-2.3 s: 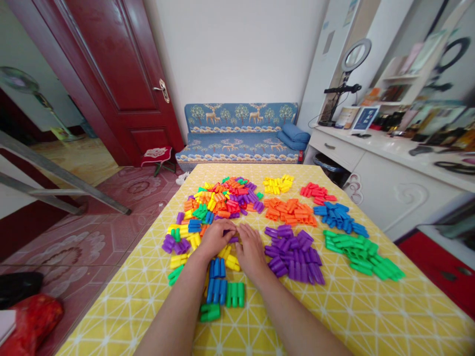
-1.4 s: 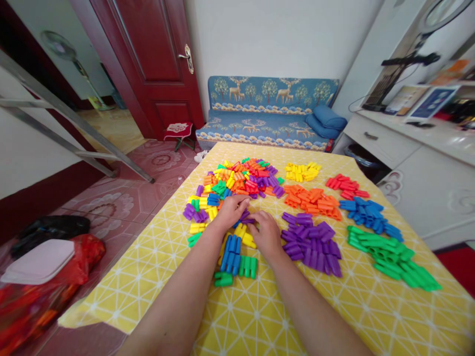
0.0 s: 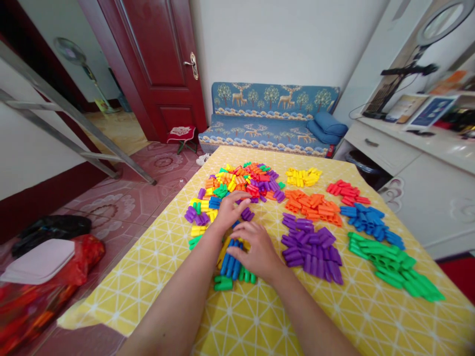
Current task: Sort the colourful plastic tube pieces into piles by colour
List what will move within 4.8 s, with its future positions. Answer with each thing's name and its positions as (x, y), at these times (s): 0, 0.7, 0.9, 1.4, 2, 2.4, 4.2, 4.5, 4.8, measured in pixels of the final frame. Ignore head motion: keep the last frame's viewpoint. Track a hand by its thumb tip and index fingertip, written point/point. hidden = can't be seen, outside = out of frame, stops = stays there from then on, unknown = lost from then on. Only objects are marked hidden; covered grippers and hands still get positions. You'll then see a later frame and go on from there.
green four-tube piece: (247, 275) (247, 257) (247, 252) (252, 252) stops
bunch of blue tube pieces: (232, 261) (243, 232) (249, 223) (251, 230) stops
orange tube piece: hidden hidden hidden hidden hidden (271, 203) (303, 199) hidden hidden
left hand: (248, 201)/(252, 199) (214, 189)/(209, 189) (233, 193)/(229, 191) (255, 190)/(257, 188) (283, 196)/(284, 192) (270, 198)/(270, 198) (308, 195)/(306, 197) (297, 190)/(296, 187) (263, 191)/(267, 189)
right hand: (229, 251)/(229, 239) (236, 238)/(241, 216) (241, 228)/(251, 210) (256, 221)/(256, 211) (255, 221)/(254, 212) (255, 221)/(253, 214) (257, 222)/(253, 213) (258, 222)/(251, 219) (269, 216)/(267, 208)

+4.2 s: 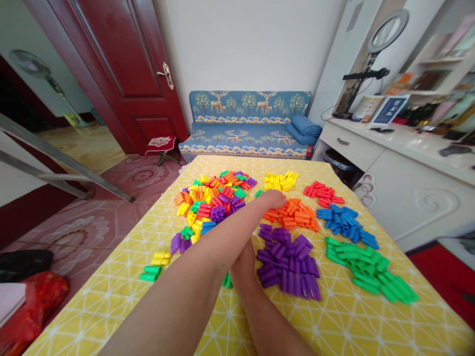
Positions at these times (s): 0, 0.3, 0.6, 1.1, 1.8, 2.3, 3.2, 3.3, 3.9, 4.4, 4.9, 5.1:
purple tube piece: hidden hidden hidden (240, 211) (239, 217) (242, 218) (239, 218) (243, 217) (312, 236) hidden hidden hidden
left hand: (285, 201)/(284, 203) (272, 197)/(273, 193) (237, 202)/(242, 199) (228, 211)/(234, 202) (231, 223)/(237, 217) (236, 222)/(234, 206) (228, 209)/(229, 208) (229, 211)/(230, 209) (231, 212)/(232, 208) (225, 208)/(231, 204) stops
right hand: (229, 240)/(225, 230) (231, 239)/(224, 236) (243, 230)/(241, 222) (243, 222)/(247, 205) (241, 223)/(241, 206) (243, 221)/(243, 209) (237, 220)/(237, 216) (242, 218)/(242, 214) (313, 236)/(310, 231) (296, 229)/(294, 226) (289, 230)/(286, 227) (286, 231)/(284, 228)

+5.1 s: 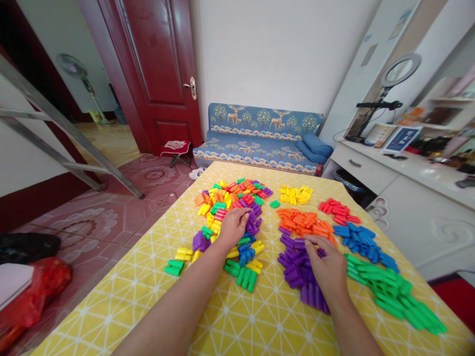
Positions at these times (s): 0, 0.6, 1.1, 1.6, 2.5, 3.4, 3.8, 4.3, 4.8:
purple tube piece: hidden (259, 218) (275, 224) (324, 251) (321, 248) (322, 248) hidden hidden hidden
left hand: (248, 214)/(253, 211) (255, 219)/(262, 215) (256, 222)/(261, 218) (255, 220)/(260, 217) (255, 220)/(260, 220) (256, 220)/(260, 220) (254, 217)/(258, 216) (246, 213)/(246, 210) (245, 213)/(246, 210)
right hand: (308, 241)/(304, 239) (258, 219)/(256, 211) (277, 226)/(275, 223) (321, 250)/(317, 245) (313, 243)/(313, 249) (314, 242)/(312, 249) (314, 240)/(312, 244) (299, 225)/(295, 225) (250, 207)/(244, 195)

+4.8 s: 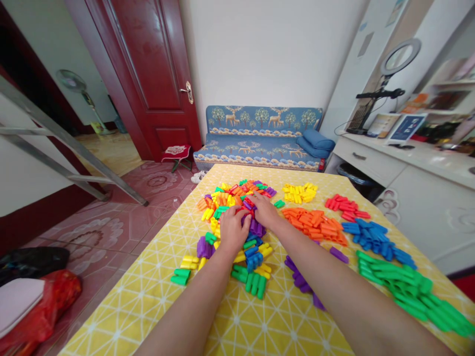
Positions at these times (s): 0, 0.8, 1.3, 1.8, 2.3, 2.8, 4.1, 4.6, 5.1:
red tube piece: (249, 200) (312, 192) (328, 199) (369, 216) stops
red tube piece: hidden hidden hidden hidden hidden hidden (254, 233) (330, 211) hidden
left hand: (250, 216)/(251, 213) (250, 216)/(251, 213) (250, 216)/(251, 213) (250, 216)/(251, 213) (249, 219)/(251, 211) (252, 224)/(258, 223) (254, 217)/(256, 227) stops
right hand: (255, 209)/(247, 197) (312, 193)/(318, 189) unknown

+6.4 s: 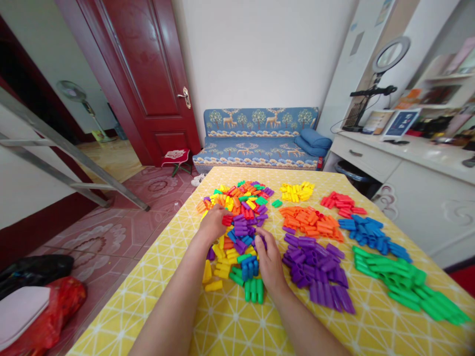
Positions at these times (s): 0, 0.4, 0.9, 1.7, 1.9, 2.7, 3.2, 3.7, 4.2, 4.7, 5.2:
wide red tube piece: (228, 220) (244, 215) (255, 238) (279, 220) (329, 191) (349, 212) hidden hidden hidden hidden hidden
purple tube piece: hidden hidden hidden (263, 243) (263, 243) (263, 243) (263, 243) (262, 241) (304, 230) (331, 253) (331, 253)
left hand: (223, 225)/(233, 216) (239, 212)/(236, 212) (260, 231)/(249, 232) (249, 225)/(245, 216) (249, 225)/(245, 217) (249, 224)/(244, 216) (244, 225)/(244, 217) (234, 225)/(246, 218) stops
right hand: (258, 237)/(256, 229) (255, 240)/(256, 227) (250, 242)/(257, 228) (280, 229)/(284, 215) (331, 195)/(336, 190) (354, 206)/(356, 207) (270, 227)/(268, 213) (259, 246)/(256, 230) (301, 235)/(302, 220) (334, 246)/(330, 245) (335, 246)/(330, 243)

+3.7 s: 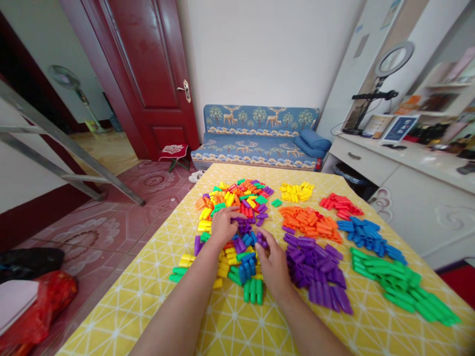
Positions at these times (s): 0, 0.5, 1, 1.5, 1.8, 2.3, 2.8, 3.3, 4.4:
purple tube piece: (262, 240) (306, 230) (330, 254) (330, 254) hidden hidden hidden hidden hidden
pile of purple tube pieces: (315, 268) (315, 268) (315, 268) (315, 268) (315, 268) (313, 272) (327, 267) (330, 269) (323, 274)
right hand: (259, 245)/(256, 229) (303, 235)/(304, 220) (334, 247)/(329, 246) (335, 247)/(329, 244) (328, 241)/(320, 236) (283, 231)/(283, 231) (265, 243)/(275, 236) (263, 258)/(273, 239) (254, 247)/(252, 231)

